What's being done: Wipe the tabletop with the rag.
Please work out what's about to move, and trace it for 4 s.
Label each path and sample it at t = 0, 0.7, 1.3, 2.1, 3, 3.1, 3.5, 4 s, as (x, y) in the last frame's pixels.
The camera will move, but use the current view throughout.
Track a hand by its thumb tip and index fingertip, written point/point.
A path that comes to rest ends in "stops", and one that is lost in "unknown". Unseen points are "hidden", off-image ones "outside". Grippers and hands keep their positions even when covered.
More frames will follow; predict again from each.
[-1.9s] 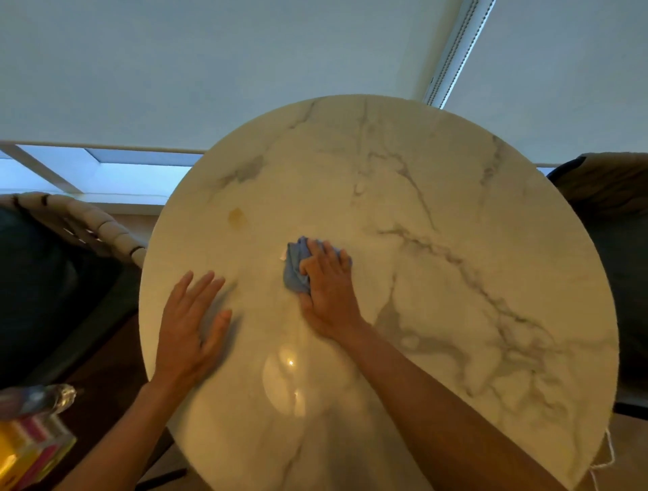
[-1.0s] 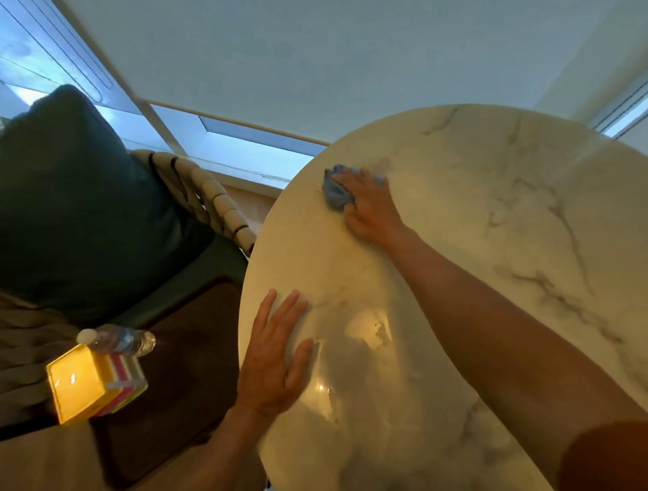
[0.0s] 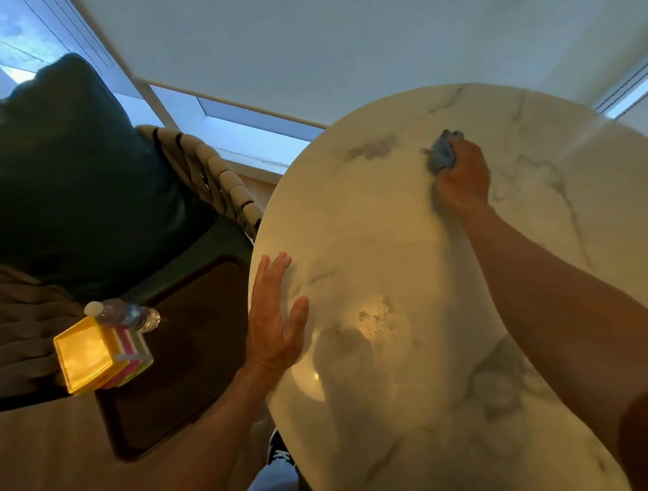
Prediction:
blue rag: (442, 152) (357, 343) (264, 308) (479, 294) (362, 357) (385, 302) (289, 399) (485, 359)
left hand: (305, 292)/(290, 253) (296, 298)/(290, 257) (214, 357)/(229, 323) (241, 451)/(257, 407) (247, 449)/(264, 417) (250, 446)/(265, 413) (253, 444)/(266, 412) (265, 473)/(275, 434)
right hand: (447, 160)/(442, 147) (369, 354)/(344, 336) (273, 326)/(255, 311) (483, 312)/(474, 281) (372, 374)/(353, 350) (389, 318)/(380, 294) (310, 412)/(279, 385) (491, 374)/(480, 349)

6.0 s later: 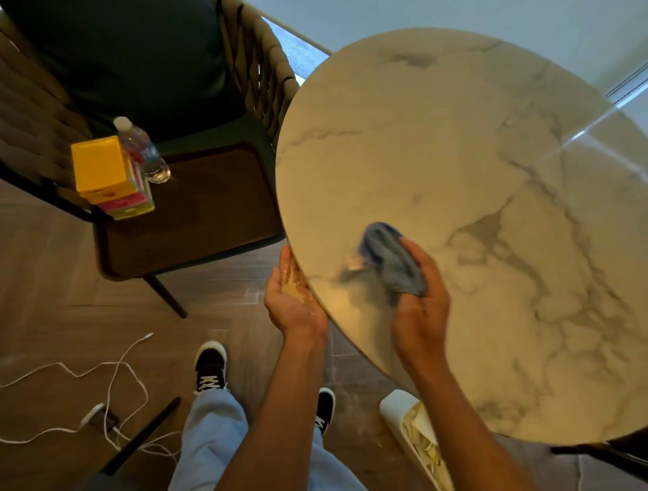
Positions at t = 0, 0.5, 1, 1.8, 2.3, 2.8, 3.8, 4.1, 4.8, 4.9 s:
blue rag: (391, 260) (380, 297) (321, 299) outside outside (470, 462) (494, 466) (483, 483) (476, 468) (469, 465)
left hand: (281, 268)/(294, 244) (284, 278)/(302, 257) (289, 291)/(307, 282) outside (488, 454)/(468, 454) (488, 443)/(475, 452) (502, 454)/(490, 467) (497, 461)/(497, 459) (486, 446)/(472, 446) (478, 440)/(464, 439)
right hand: (398, 280)/(403, 242) (387, 333)/(390, 279) (330, 319)/(336, 275) outside outside (459, 475)/(479, 461) (489, 468)/(505, 463) (486, 480)/(487, 476) outside outside

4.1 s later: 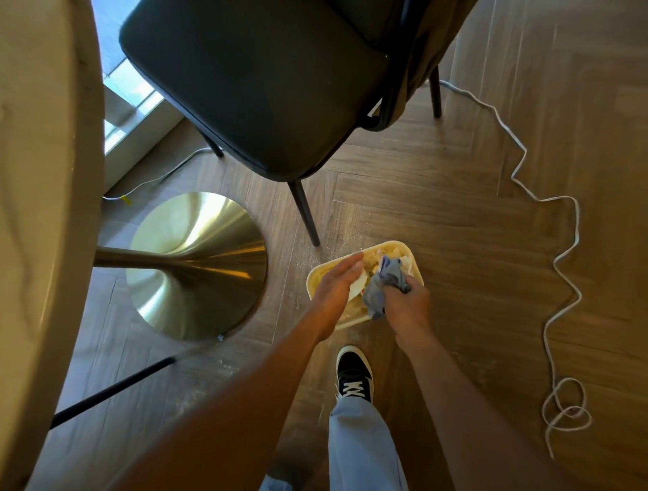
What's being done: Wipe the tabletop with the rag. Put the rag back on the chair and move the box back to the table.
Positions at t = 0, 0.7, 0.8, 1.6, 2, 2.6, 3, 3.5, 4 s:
blue rag: (385, 284) (372, 281) (370, 285) (366, 283) (367, 280) (354, 282) (344, 396) hidden hidden
left hand: (358, 264)/(364, 254) (348, 260)/(350, 271) (342, 264)/(343, 275) (346, 294)/(352, 274) (333, 279)/(337, 271) (324, 299)/(304, 266) (322, 393)/(322, 342) unknown
right hand: (382, 280)/(380, 274) (408, 292)/(410, 283) (416, 296)/(417, 284) (393, 279)/(393, 270) (402, 273)/(394, 265) (395, 282)/(391, 269) (359, 342)/(359, 307) unknown

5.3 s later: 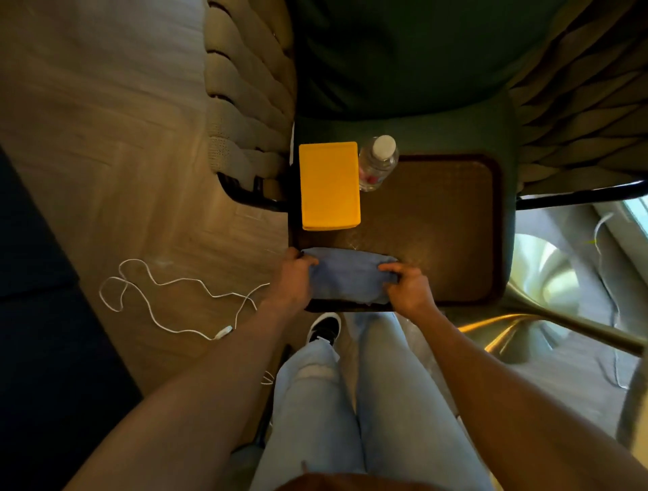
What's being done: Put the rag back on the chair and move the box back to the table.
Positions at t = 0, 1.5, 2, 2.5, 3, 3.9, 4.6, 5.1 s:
blue rag: (348, 275) (361, 271) stops
yellow, pink and green stacked box: (330, 186) (524, 276) outside outside outside outside outside outside
left hand: (311, 270)/(315, 263) (537, 348)/(486, 260) outside outside outside outside outside outside
right hand: (391, 284)/(380, 270) (598, 379)/(584, 310) outside outside outside outside outside outside

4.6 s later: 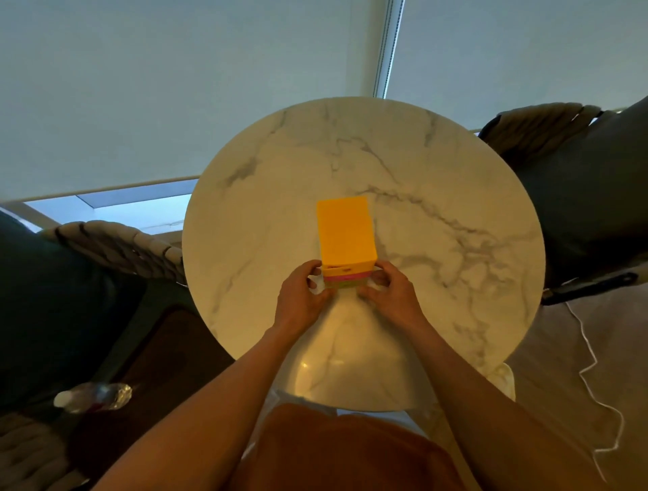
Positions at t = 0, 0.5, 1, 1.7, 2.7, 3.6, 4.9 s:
yellow, pink and green stacked box: (346, 239) (345, 240) (345, 240) (341, 222) (322, 111) (311, 90) (313, 91)
left hand: (336, 286)/(325, 263) (340, 284)/(324, 260) (335, 277)/(319, 255) (328, 250)/(323, 236) (314, 125)/(306, 117) (305, 83)/(292, 87) (135, 302)/(134, 297)
right hand: (358, 288)/(366, 262) (363, 286)/(367, 263) (363, 276)/(371, 252) (362, 244)/(363, 228) (341, 120)/(343, 113) (328, 121)/(334, 91) (202, 253)/(195, 247)

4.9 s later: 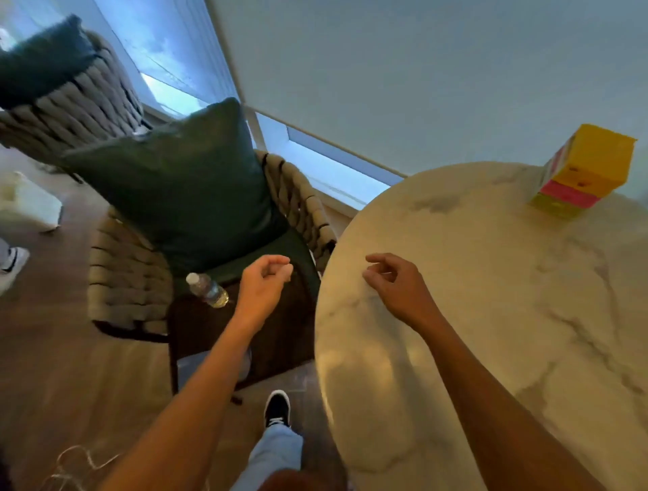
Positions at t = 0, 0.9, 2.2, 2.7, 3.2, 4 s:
clear plastic water bottle: (208, 291) (193, 288) (456, 247) outside outside outside
left hand: (289, 268)/(291, 263) (181, 323)/(173, 310) (465, 276)/(458, 225) outside/(646, 211) (602, 185)/(612, 163) (582, 197)/(617, 163)
right hand: (365, 271)/(363, 259) (188, 288)/(193, 273) (440, 256)/(460, 226) outside outside (635, 170)/outside

